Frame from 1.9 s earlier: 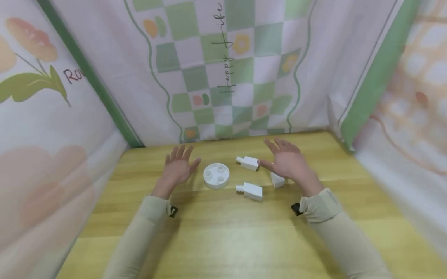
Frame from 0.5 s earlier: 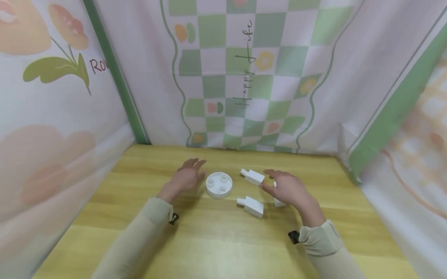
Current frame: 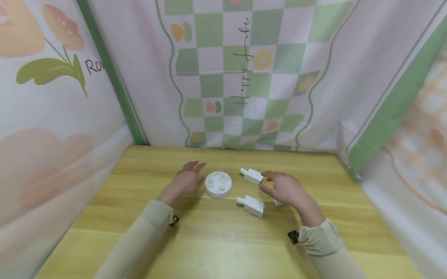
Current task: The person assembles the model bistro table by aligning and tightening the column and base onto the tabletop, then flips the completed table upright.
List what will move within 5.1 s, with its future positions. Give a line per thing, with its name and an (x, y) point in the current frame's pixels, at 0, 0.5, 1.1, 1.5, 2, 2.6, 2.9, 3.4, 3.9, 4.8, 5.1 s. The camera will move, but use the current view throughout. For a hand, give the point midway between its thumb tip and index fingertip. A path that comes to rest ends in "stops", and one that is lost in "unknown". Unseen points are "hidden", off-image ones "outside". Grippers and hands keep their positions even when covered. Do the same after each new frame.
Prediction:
white square leg with threaded tip: (251, 205) (251, 205) (251, 205) (251, 205) (251, 205) (252, 204) (253, 203) (251, 201) (250, 195) (244, 186) (241, 184)
right hand: (270, 180) (271, 185) (271, 191) (269, 196) (268, 201) (268, 206) (269, 206) (268, 202) (267, 195) (259, 187) (255, 185)

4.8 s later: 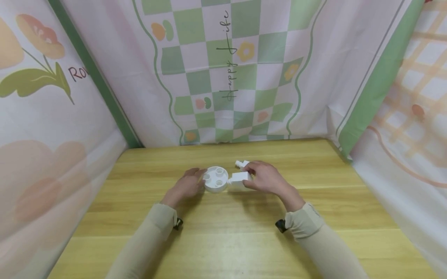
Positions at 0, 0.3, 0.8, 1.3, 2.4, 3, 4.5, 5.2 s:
white square leg with threaded tip: (239, 178) (236, 177) (230, 176) (225, 176) (217, 177) (213, 175) (219, 177) (218, 178)
right hand: (253, 178) (249, 176) (243, 175) (236, 175) (224, 178) (224, 173) (228, 176) (227, 177)

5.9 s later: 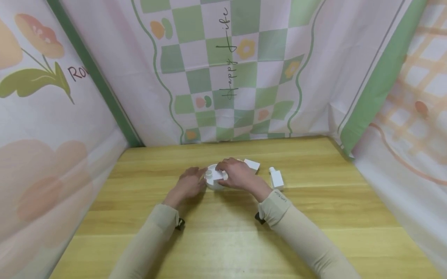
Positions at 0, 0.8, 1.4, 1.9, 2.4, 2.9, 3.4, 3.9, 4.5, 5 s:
left hand: (215, 173) (217, 174) (220, 175) (222, 177) (223, 175) (224, 174) (221, 172) (220, 171) stops
right hand: (227, 176) (241, 172) (245, 170) (249, 169) (253, 167) (256, 167) (258, 166) (262, 165) stops

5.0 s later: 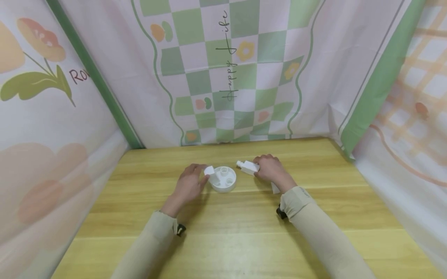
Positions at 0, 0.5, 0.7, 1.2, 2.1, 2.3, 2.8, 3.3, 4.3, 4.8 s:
white square leg with threaded tip: (249, 167) (249, 166) (249, 166) (250, 165) (247, 163) (245, 163) (242, 166) (239, 170) (233, 170) (230, 170)
right hand: (264, 168) (263, 169) (263, 168) (263, 165) (258, 161) (257, 162) (252, 164) (248, 168) (238, 167) (240, 167)

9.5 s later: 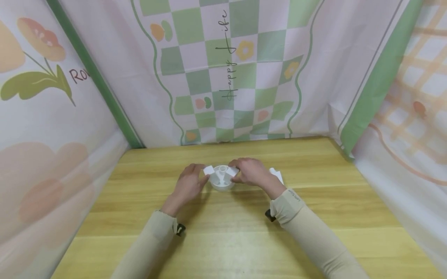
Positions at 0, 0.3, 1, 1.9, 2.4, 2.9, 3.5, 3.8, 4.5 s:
white square leg with threaded tip: (212, 174) (212, 175) (211, 172) (210, 169) (211, 166) (212, 164) (211, 164) (211, 163) (214, 163)
white square leg with threaded tip: (231, 174) (231, 174) (230, 177) (226, 180) (220, 181) (214, 181) stops
right hand: (240, 174) (245, 172) (255, 170) (263, 169) (268, 170) (268, 170) (268, 171) (270, 171) (274, 171)

